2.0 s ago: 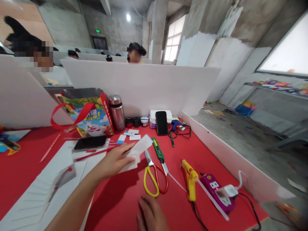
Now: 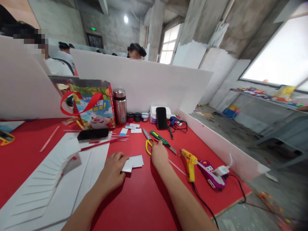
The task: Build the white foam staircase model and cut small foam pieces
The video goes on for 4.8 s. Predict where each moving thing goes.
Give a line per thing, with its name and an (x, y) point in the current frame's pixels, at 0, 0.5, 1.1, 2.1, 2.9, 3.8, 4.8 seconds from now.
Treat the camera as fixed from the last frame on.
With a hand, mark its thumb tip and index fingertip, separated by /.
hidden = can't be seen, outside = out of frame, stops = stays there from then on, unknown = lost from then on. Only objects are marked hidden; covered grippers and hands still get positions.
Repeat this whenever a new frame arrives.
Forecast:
green utility knife: (161, 140) (161, 140) (161, 140) (161, 140) (158, 138) (160, 154) (164, 172)
yellow hot glue gun: (190, 162) (190, 162) (189, 151) (188, 145) stops
long white foam strip: (134, 162) (134, 162) (134, 161) (141, 161) (140, 165) (133, 169) (131, 168)
left hand: (120, 170)/(130, 159) (121, 170)/(130, 159) (122, 170)/(130, 158) (127, 174)/(138, 160) (123, 175)/(135, 159) (121, 153)/(119, 148) (123, 157)/(120, 150)
right hand: (150, 150)/(153, 145) (192, 177)/(193, 175) (188, 157)/(191, 159) (159, 151)/(159, 148) (161, 141)/(162, 141) (167, 156)/(165, 157) (144, 170)/(140, 164)

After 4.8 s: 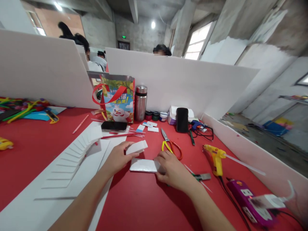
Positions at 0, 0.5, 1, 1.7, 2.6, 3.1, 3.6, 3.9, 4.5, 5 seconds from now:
long white foam strip: (145, 166) (153, 153) (146, 149) stops
blue and white foam piece: (141, 128) (141, 128) (141, 128) (141, 128) (143, 130) (158, 154) (172, 164) (178, 161) (174, 163) (152, 192)
small white foam rectangle: (137, 148) (136, 151) (153, 173) (151, 168) (150, 168) (149, 165) (154, 161) (154, 163) (149, 160) (140, 190)
left hand: (138, 152)/(136, 145) (140, 157)/(139, 149) (151, 177)/(152, 173) (151, 172)/(154, 164) (151, 172)/(152, 166) (148, 170)/(150, 162) (152, 168)/(153, 160) (148, 165)/(152, 153) (143, 166)/(144, 155) (144, 205)/(145, 177)
right hand: (158, 172)/(155, 165) (161, 160)/(160, 157) (157, 156)/(156, 151) (154, 133)/(155, 127) (145, 131)/(144, 126) (164, 159)/(159, 147) (178, 170)/(178, 159) (183, 167)/(185, 158) (179, 168)/(180, 159) (160, 200)/(156, 186)

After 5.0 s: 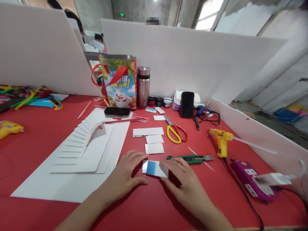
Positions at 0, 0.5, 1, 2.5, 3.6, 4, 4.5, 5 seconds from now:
blue and white foam piece: (157, 169) (156, 162) (153, 166) (155, 144) (157, 142) (159, 144) (164, 143) (164, 143)
small white foam rectangle: (145, 167) (147, 169) (150, 168) (154, 147) (157, 144) (158, 146) (162, 144) (162, 145)
left hand: (150, 180)/(150, 157) (148, 171)/(149, 160) (148, 171)/(151, 159) (150, 142)/(155, 136) (152, 143)/(153, 133) (153, 146)/(153, 136) (161, 158)/(156, 129) (157, 152)/(158, 134)
right hand: (165, 176)/(160, 164) (165, 170)/(159, 161) (161, 162)/(156, 161) (164, 150)/(157, 137) (166, 147)/(169, 133) (168, 146)/(168, 146) (171, 140)/(173, 145) (170, 141)/(174, 146)

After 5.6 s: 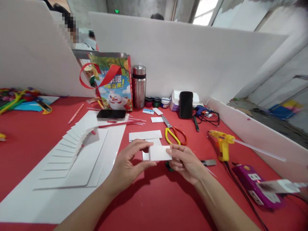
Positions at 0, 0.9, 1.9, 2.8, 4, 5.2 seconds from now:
blue and white foam piece: (161, 153) (161, 152) (157, 156) (158, 153) (150, 158) (150, 163)
small white foam rectangle: (159, 153) (159, 153) (156, 156) (157, 153) (150, 159) (149, 166)
left hand: (154, 161)/(155, 144) (153, 161)/(154, 144) (148, 154)/(153, 146) (150, 154)/(154, 144) (151, 155)/(147, 161) (142, 150)/(145, 149)
right hand: (167, 150)/(172, 154) (168, 150)/(171, 152) (165, 152)/(165, 154) (165, 149)/(166, 152) (154, 166)/(154, 154) (154, 172)/(153, 161)

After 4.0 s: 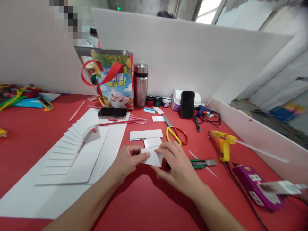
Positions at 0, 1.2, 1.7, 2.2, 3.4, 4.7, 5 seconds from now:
green utility knife: (196, 164) (196, 164) (196, 164) (196, 164) (186, 167) (197, 174) (207, 185)
blue and white foam piece: (152, 157) (152, 162) (152, 172) (153, 173) (155, 171) (161, 174) (161, 174)
small white foam rectangle: (152, 158) (151, 165) (152, 174) (153, 174) (155, 173) (161, 176) (161, 176)
left hand: (153, 154)/(148, 159) (144, 148)/(146, 147) (146, 179)/(148, 179) (147, 177)/(149, 177) (143, 175)/(152, 176) (154, 181)/(159, 172) (155, 182)/(160, 172)
right hand: (155, 164)/(155, 152) (155, 171)/(154, 159) (151, 179)/(153, 170) (152, 183)/(151, 165) (195, 170)/(187, 167) (200, 180)/(201, 177) (202, 186)/(195, 176)

